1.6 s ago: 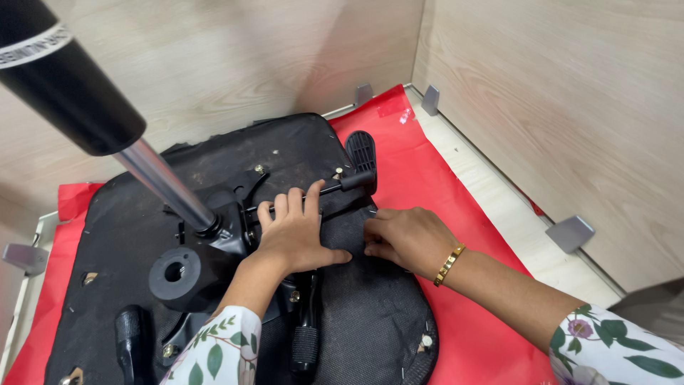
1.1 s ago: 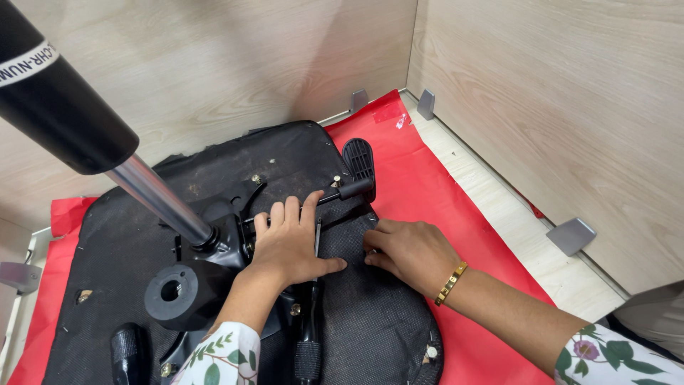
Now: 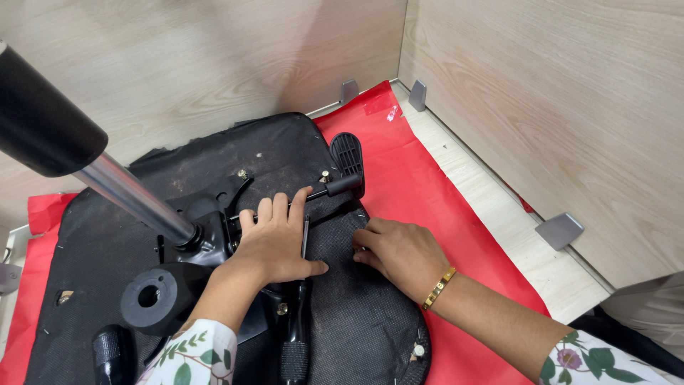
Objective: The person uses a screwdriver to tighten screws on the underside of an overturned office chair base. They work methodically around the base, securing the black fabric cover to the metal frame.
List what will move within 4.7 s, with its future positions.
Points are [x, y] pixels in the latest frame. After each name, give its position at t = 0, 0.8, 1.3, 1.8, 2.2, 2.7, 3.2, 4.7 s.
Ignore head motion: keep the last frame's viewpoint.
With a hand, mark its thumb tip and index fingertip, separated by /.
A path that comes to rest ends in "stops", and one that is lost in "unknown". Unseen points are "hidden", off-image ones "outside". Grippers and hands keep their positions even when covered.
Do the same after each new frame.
left hand: [324, 274]/[302, 189] [325, 276]/[302, 189] [325, 276]/[303, 189] [326, 276]/[303, 189] [323, 276]/[302, 188] [325, 277]/[300, 188] [352, 279]/[326, 203] [375, 294]/[338, 228]
right hand: [356, 258]/[365, 249] [355, 257]/[364, 246] [354, 258]/[363, 247] [357, 257]/[364, 247] [354, 257]/[361, 247] [357, 258]/[363, 247] [366, 262]/[347, 234] [362, 260]/[365, 247]

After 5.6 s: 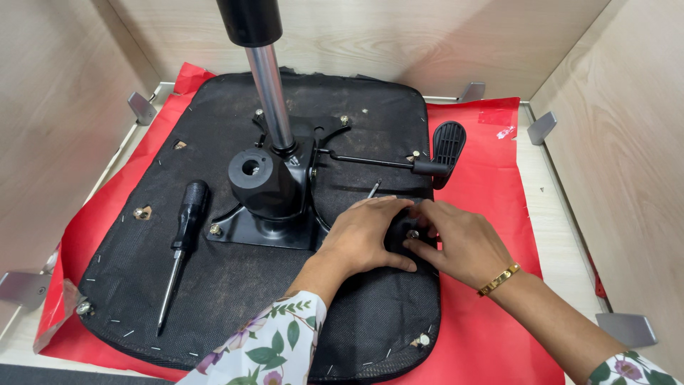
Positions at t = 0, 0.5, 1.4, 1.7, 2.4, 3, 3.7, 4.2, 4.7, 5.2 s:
right hand: [411, 243]/[419, 219] [417, 242]/[415, 233] [413, 237]/[424, 229] [415, 239]/[413, 232] [417, 242]/[411, 227] [407, 237]/[424, 231] stops

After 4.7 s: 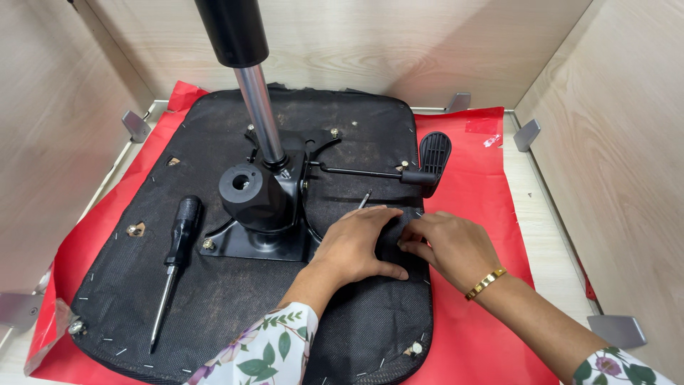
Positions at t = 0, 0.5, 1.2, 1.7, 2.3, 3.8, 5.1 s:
left hand: [403, 280]/[395, 208] [404, 278]/[396, 208] [405, 278]/[396, 208] [405, 276]/[398, 208] [405, 276]/[397, 206] [404, 277]/[397, 209] [408, 256]/[402, 219]

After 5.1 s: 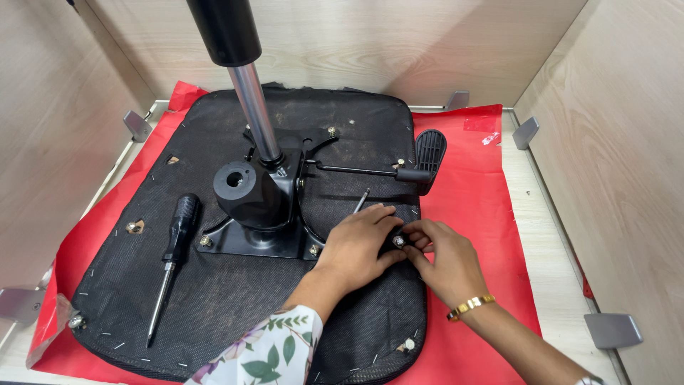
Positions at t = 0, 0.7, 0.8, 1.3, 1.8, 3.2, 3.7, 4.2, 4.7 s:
left hand: [402, 255]/[396, 219] [405, 247]/[401, 240] [405, 245]/[399, 238] [409, 234]/[395, 204] [408, 234]/[401, 186] [404, 221]/[389, 164] stops
right hand: [408, 249]/[408, 229] [411, 258]/[419, 234] [408, 257]/[415, 232] [398, 143]/[400, 138] [399, 167]/[409, 155] [396, 155]/[408, 152] [396, 159]/[408, 154] [394, 161]/[405, 151] [398, 162]/[403, 149]

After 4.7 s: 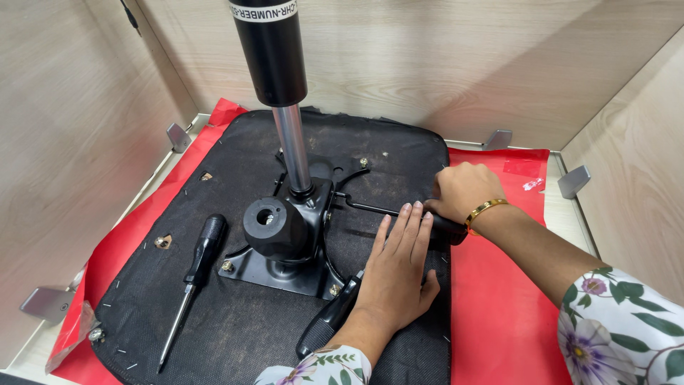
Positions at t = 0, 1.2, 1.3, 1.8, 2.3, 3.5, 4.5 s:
left hand: [432, 274]/[424, 213] [436, 227]/[429, 210] [431, 194]/[426, 192] [428, 213]/[432, 205] [433, 210]/[436, 202] [412, 149]/[392, 130] [430, 193]/[421, 184]
right hand: [432, 205]/[439, 192] [436, 175]/[432, 175] [450, 171]/[440, 175] [453, 175]/[450, 186] [451, 179]/[447, 188] [424, 203]/[434, 199] [452, 167]/[444, 183]

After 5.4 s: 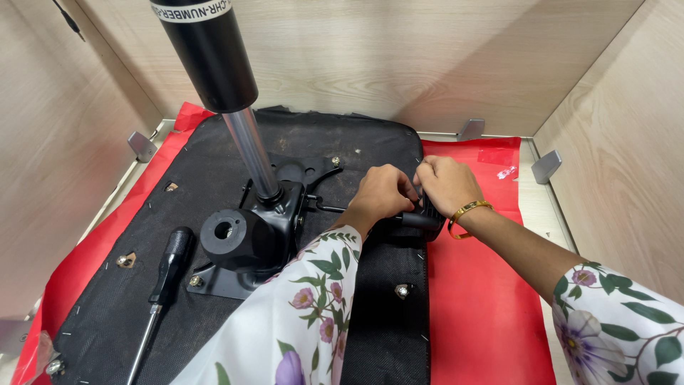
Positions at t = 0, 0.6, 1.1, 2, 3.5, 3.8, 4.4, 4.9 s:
left hand: [412, 208]/[413, 198] [408, 205]/[415, 191] [411, 208]/[413, 192] [408, 208]/[416, 190] [414, 205]/[415, 187] [412, 205]/[413, 189] [385, 168]/[388, 145] [390, 149]/[381, 145]
right hand: [426, 166]/[420, 186] [426, 164]/[420, 184] [424, 164]/[423, 179] [423, 164]/[416, 183] [423, 165]/[417, 183] [425, 164]/[419, 183] [406, 198]/[415, 192] [404, 196]/[417, 194]

